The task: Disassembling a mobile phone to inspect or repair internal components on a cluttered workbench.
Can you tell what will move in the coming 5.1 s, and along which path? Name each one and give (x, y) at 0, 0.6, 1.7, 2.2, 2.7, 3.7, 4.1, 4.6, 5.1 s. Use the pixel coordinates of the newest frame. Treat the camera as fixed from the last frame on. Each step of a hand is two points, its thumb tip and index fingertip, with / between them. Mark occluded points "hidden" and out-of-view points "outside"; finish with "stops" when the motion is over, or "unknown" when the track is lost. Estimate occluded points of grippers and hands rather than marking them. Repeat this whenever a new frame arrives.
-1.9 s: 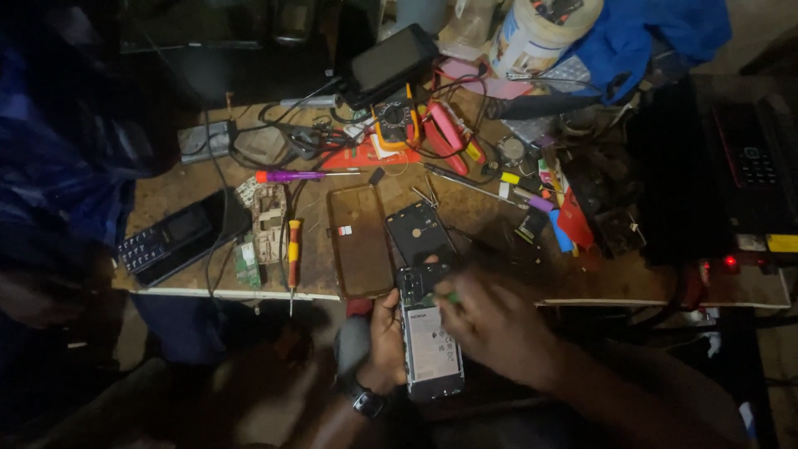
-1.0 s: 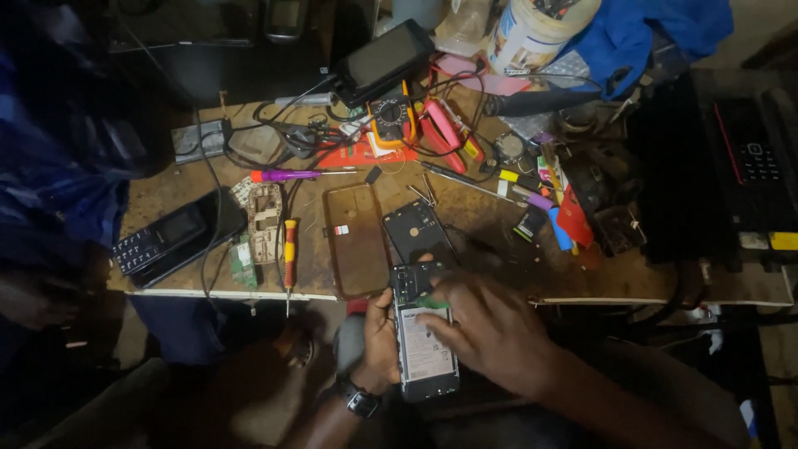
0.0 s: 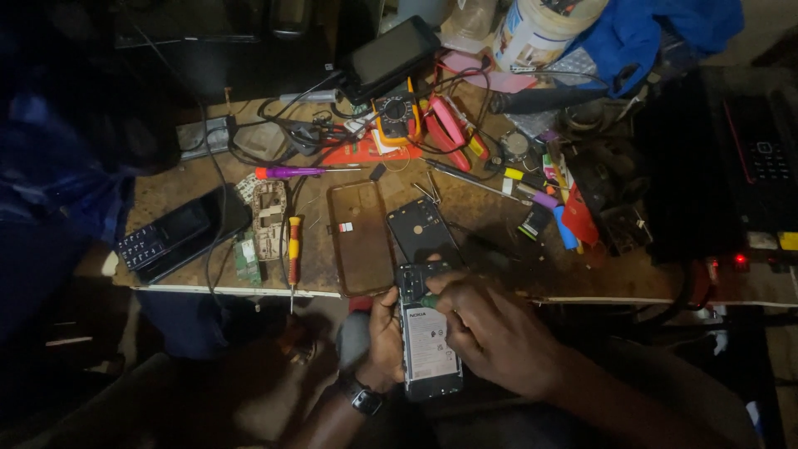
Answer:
green-handled screwdriver: (435, 301) (448, 289) (467, 289) (463, 292) (456, 291) (457, 294) (459, 294) (467, 263) (481, 275)
left hand: (393, 291)/(426, 292) (391, 289)/(438, 290) (384, 283)/(449, 283) (389, 285)/(447, 287) (383, 282)/(455, 269) (384, 289)/(439, 287) (384, 287)/(446, 285) (382, 287)/(452, 276) (380, 286)/(451, 270)
right hand: (449, 322)/(444, 308) (463, 304)/(458, 298) (468, 298)/(469, 288) (467, 299)/(463, 280) (466, 308)/(454, 287) (464, 306)/(458, 291) (468, 306)/(463, 296) (473, 273)/(466, 262) (488, 295)/(490, 268)

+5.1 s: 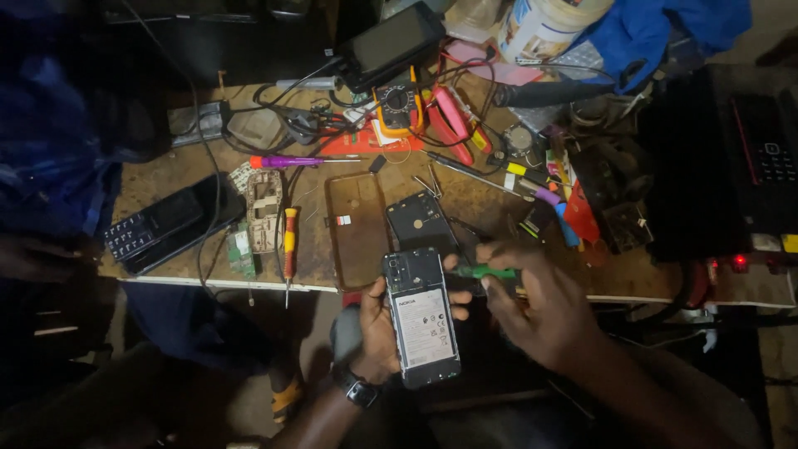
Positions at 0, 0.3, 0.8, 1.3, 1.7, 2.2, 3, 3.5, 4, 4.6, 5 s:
right hand: (490, 292)/(492, 266) (482, 291)/(483, 270) (484, 291)/(492, 288) (475, 298)/(478, 274) (485, 301)/(473, 273) (476, 289)/(470, 273) (483, 286)/(479, 268) (485, 282)/(484, 268) (488, 281)/(489, 255) (481, 276)/(485, 258) (484, 270)/(488, 252)

